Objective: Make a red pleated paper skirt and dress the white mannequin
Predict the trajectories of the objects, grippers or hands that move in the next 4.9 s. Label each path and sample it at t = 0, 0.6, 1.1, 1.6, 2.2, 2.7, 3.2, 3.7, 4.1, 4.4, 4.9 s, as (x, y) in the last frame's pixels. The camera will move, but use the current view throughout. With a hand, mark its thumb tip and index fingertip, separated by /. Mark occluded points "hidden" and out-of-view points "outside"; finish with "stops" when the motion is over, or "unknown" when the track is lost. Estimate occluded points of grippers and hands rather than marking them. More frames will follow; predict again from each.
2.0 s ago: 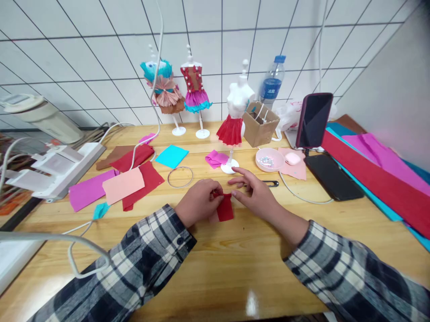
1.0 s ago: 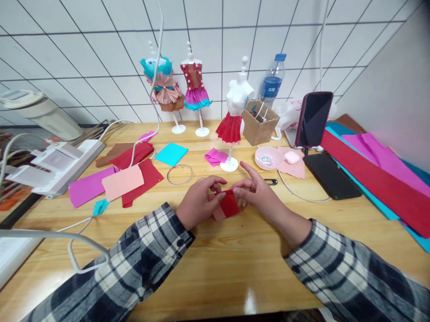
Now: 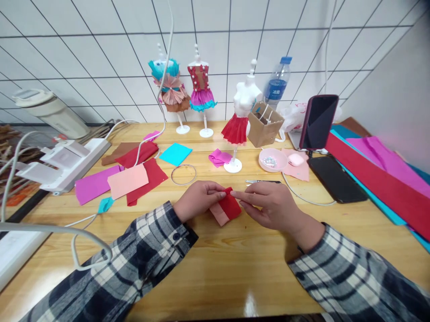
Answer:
left hand: (229, 194)/(229, 195) (231, 196)/(231, 197) (232, 196)/(233, 198) (233, 199)/(232, 201) (229, 200)/(232, 189) (230, 201)/(227, 187) (222, 198)/(223, 198) (223, 200)/(223, 199) (218, 200)/(220, 201) (214, 201)/(221, 205) (215, 208)/(219, 210)
right hand: (244, 203)/(230, 195) (242, 202)/(229, 196) (239, 202)/(228, 196) (239, 190)/(233, 185) (237, 197)/(235, 192) (235, 199)/(231, 193) (239, 195)/(233, 193) (239, 198)/(233, 195) (240, 199)/(235, 200) (241, 200)/(236, 204) (238, 200)/(236, 198)

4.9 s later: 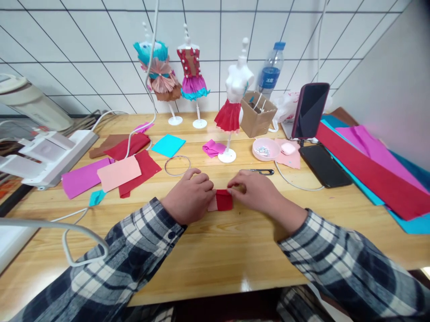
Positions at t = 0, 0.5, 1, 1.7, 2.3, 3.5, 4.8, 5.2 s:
red and pink paper piece: (221, 200) (217, 193) (218, 170) (221, 184) (222, 186) (224, 191) (227, 187) (224, 184)
left hand: (209, 197)/(213, 198) (219, 193)/(217, 192) (213, 180)/(213, 157) (213, 190)/(215, 191) (214, 190)/(215, 191) (216, 195)/(219, 196) (220, 190)/(223, 196) (221, 190)/(223, 189)
right hand: (232, 188)/(230, 187) (231, 188)/(230, 189) (229, 174)/(227, 175) (227, 194)/(222, 185) (232, 190)/(228, 193) (235, 194)/(229, 192) (238, 185)/(238, 180) (231, 188)/(231, 187)

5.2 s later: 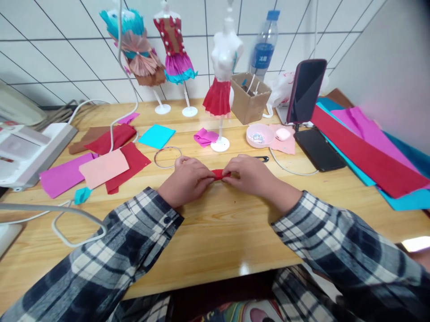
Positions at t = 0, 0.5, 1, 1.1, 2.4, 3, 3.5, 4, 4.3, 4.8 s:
red and pink paper piece: (217, 174) (221, 183) (220, 190) (220, 192) (218, 185) (220, 187) stops
left hand: (214, 180)/(216, 179) (214, 180)/(214, 185) (215, 185)/(215, 193) (212, 185)/(213, 189) (212, 180)/(211, 182) (212, 181)/(212, 185) (213, 184)/(212, 185) (211, 184)/(212, 184) (206, 183)/(211, 184) (214, 187)/(210, 192)
right hand: (225, 177)/(224, 177) (227, 177)/(225, 179) (222, 184)/(220, 186) (224, 183)/(221, 186) (224, 178)/(224, 178) (225, 180)/(221, 179) (225, 178)/(223, 181) (229, 177)/(224, 178) (230, 178)/(226, 180) (239, 182)/(230, 185)

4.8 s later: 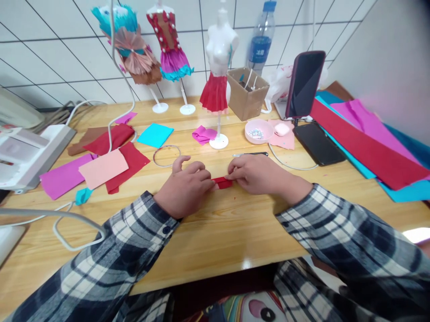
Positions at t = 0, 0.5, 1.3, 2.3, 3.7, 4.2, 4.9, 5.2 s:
red and pink paper piece: (221, 183) (223, 183) (220, 172) (219, 180) (221, 179) (219, 176) (220, 182) (220, 181)
left hand: (213, 184)/(210, 189) (217, 181)/(213, 180) (209, 174)/(210, 176) (211, 182)/(210, 184) (215, 181)/(216, 182) (218, 182)/(215, 181) (214, 181)/(214, 183) (214, 182)/(213, 183)
right hand: (238, 178)/(229, 182) (230, 176)/(228, 177) (222, 174)/(218, 166) (227, 179)/(223, 179) (228, 177)/(228, 172) (227, 174)/(226, 177) (225, 180)/(221, 177) (227, 177)/(222, 178)

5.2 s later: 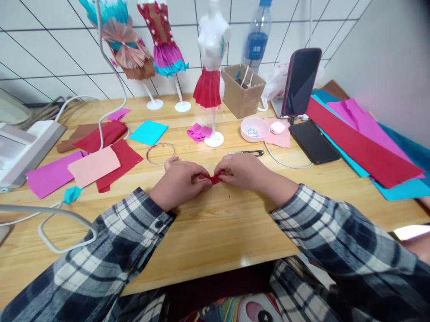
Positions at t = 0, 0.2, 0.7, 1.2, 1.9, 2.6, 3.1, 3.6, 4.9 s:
red and pink paper piece: (214, 180) (213, 180) (214, 179) (213, 180) (210, 176) (198, 173) stops
coil of thin wire: (160, 154) (160, 154) (160, 154) (160, 154) (160, 154) (160, 154) (162, 154) (187, 159) (184, 173)
left hand: (208, 181)/(208, 181) (206, 180)/(207, 181) (203, 179)/(206, 184) (200, 186)/(208, 189) (203, 176)/(205, 178) (184, 164)/(189, 161) (152, 165)/(153, 165) (183, 175)/(185, 175) (195, 187)/(201, 186)
right hand: (221, 175)/(217, 177) (221, 175)/(217, 176) (223, 176)/(221, 178) (230, 183)/(223, 184) (220, 175)/(217, 171) (216, 158)/(212, 159) (226, 155)/(222, 155) (210, 171)/(207, 150) (200, 183)/(200, 159)

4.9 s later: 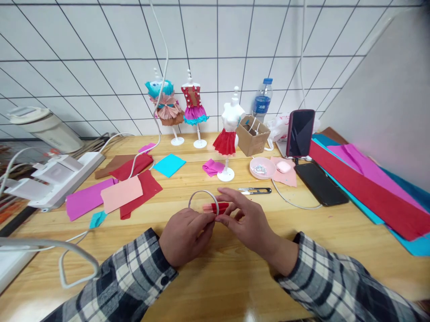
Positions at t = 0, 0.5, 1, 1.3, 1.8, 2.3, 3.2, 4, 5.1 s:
coil of thin wire: (204, 208) (201, 212) (201, 209) (199, 208) (200, 212) (182, 184) stops
short piece of thin wire: hidden hidden hidden hidden hidden (218, 211) (216, 217) (218, 216) (213, 219)
left hand: (211, 222)/(216, 222) (211, 224)/(216, 222) (212, 223)/(215, 220) (210, 223)/(213, 220) (210, 224)/(210, 230) (181, 190)/(181, 188) (215, 221)/(212, 228) (217, 222)/(224, 216) (213, 222)/(215, 226)
right hand: (216, 219)/(218, 196) (216, 219)/(216, 205) (216, 219)/(217, 207) (216, 221)/(224, 215) (219, 224)/(219, 228) (220, 212)/(229, 197) (216, 217)/(226, 207) (223, 216)/(220, 216) (219, 222)/(213, 220)

